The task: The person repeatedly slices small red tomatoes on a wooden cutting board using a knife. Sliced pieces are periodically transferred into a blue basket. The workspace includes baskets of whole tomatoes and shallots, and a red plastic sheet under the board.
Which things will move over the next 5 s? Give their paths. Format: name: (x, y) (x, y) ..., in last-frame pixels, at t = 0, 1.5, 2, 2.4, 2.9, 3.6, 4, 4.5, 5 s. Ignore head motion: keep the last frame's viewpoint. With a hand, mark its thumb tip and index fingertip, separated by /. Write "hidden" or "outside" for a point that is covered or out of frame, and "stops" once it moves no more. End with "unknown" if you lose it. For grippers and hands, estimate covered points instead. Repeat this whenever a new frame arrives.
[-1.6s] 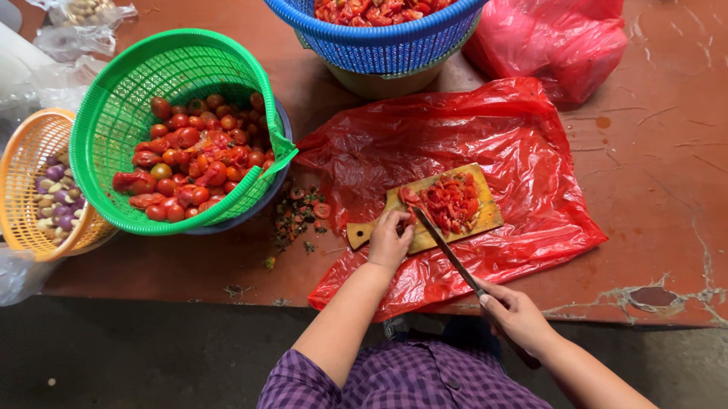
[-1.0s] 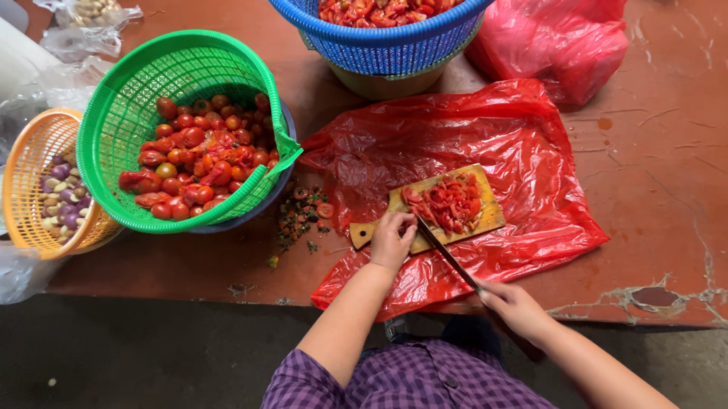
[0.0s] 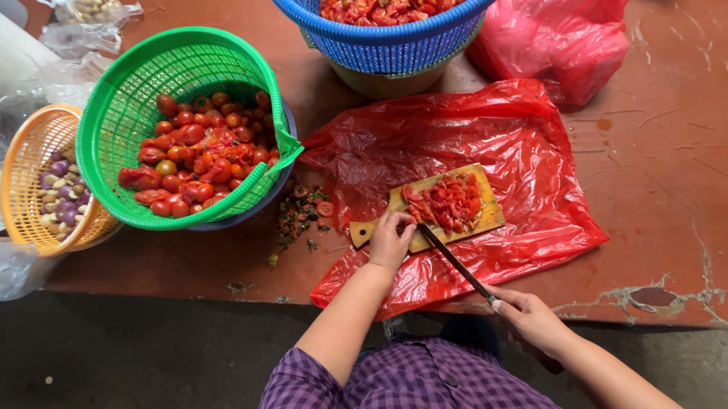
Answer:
long kitchen knife: (482, 291) (454, 267) (461, 281) (481, 287) (477, 283) (465, 269) (478, 286) (456, 277) (471, 300)
left hand: (412, 225)/(406, 221) (411, 225)/(406, 221) (411, 227)/(405, 221) (399, 210)/(399, 194) (400, 202)/(397, 194) (405, 225)/(400, 217) stops
right hand: (496, 304)/(487, 294) (465, 281)/(454, 262) (477, 298)/(465, 282) (499, 302)/(485, 286) (491, 296)/(476, 280) (473, 283)/(459, 264) (485, 295)/(471, 278) (464, 291)/(452, 270) (479, 313)/(471, 294)

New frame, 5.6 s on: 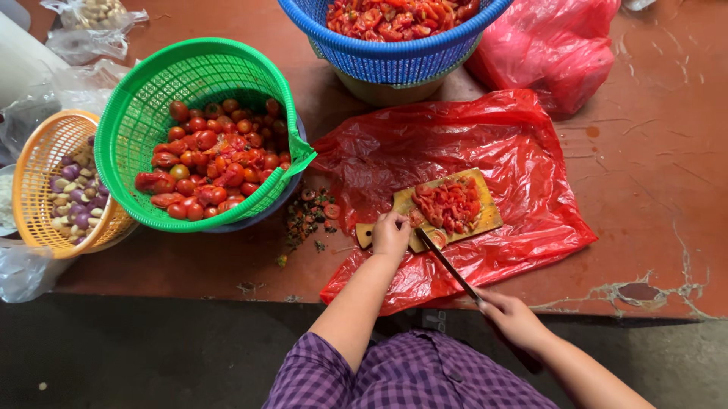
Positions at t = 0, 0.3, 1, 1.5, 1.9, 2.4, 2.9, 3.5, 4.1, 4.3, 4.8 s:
long kitchen knife: (473, 294) (464, 280) (468, 279) (474, 278) (485, 277) (474, 267) (477, 278) (523, 253) (556, 259) (593, 221) (455, 58)
wooden cutting board: (441, 211) (441, 211) (441, 211) (441, 211) (441, 211) (441, 214) (442, 210) (446, 196) (441, 174) (444, 151) outside
pile of sliced tomatoes: (448, 204) (448, 204) (448, 204) (448, 204) (448, 204) (450, 207) (451, 202) (450, 187) (449, 164) (453, 136) outside
left hand: (408, 221)/(404, 220) (408, 223)/(404, 220) (409, 222)/(404, 220) (409, 221)/(405, 219) (399, 220)/(396, 209) (385, 239)/(382, 222) (394, 240)/(386, 214) (396, 232)/(388, 209) (383, 218)/(376, 189) (378, 204)/(367, 173) (343, 59)/(312, 35)
right hand: (480, 301)/(471, 286) (471, 291)/(461, 274) (478, 291)/(465, 275) (482, 285)/(471, 269) (500, 287)/(485, 275) (489, 277)/(476, 267) (488, 305)/(484, 296) (518, 283)/(518, 271) (554, 283)/(553, 278) (590, 252)/(585, 244) (484, 82)/(478, 88)

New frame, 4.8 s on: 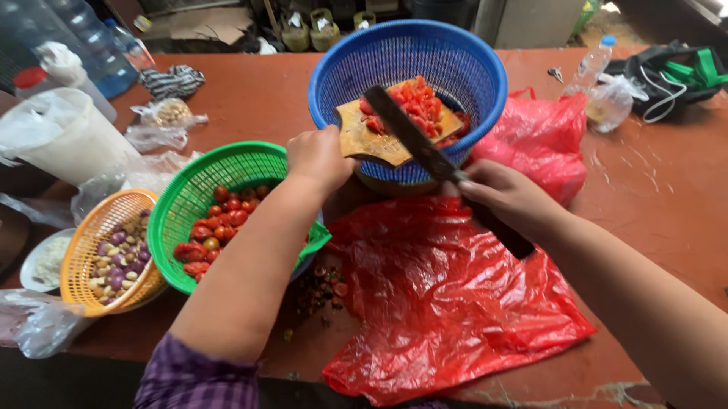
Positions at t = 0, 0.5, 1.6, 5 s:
long kitchen knife: (442, 168) (417, 116) (474, 104) (457, 355)
wooden cutting board: (394, 123) (367, 108) (359, 122) (453, 309)
pile of sliced tomatoes: (409, 109) (402, 88) (418, 122) hidden
left hand: (357, 163)/(335, 145) (345, 142)/(321, 131) (326, 165)/(301, 152) (250, 205)/(228, 183)
right hand: (465, 187)/(462, 190) (427, 120)/(429, 128) (480, 114)/(487, 117) (450, 363)/(455, 356)

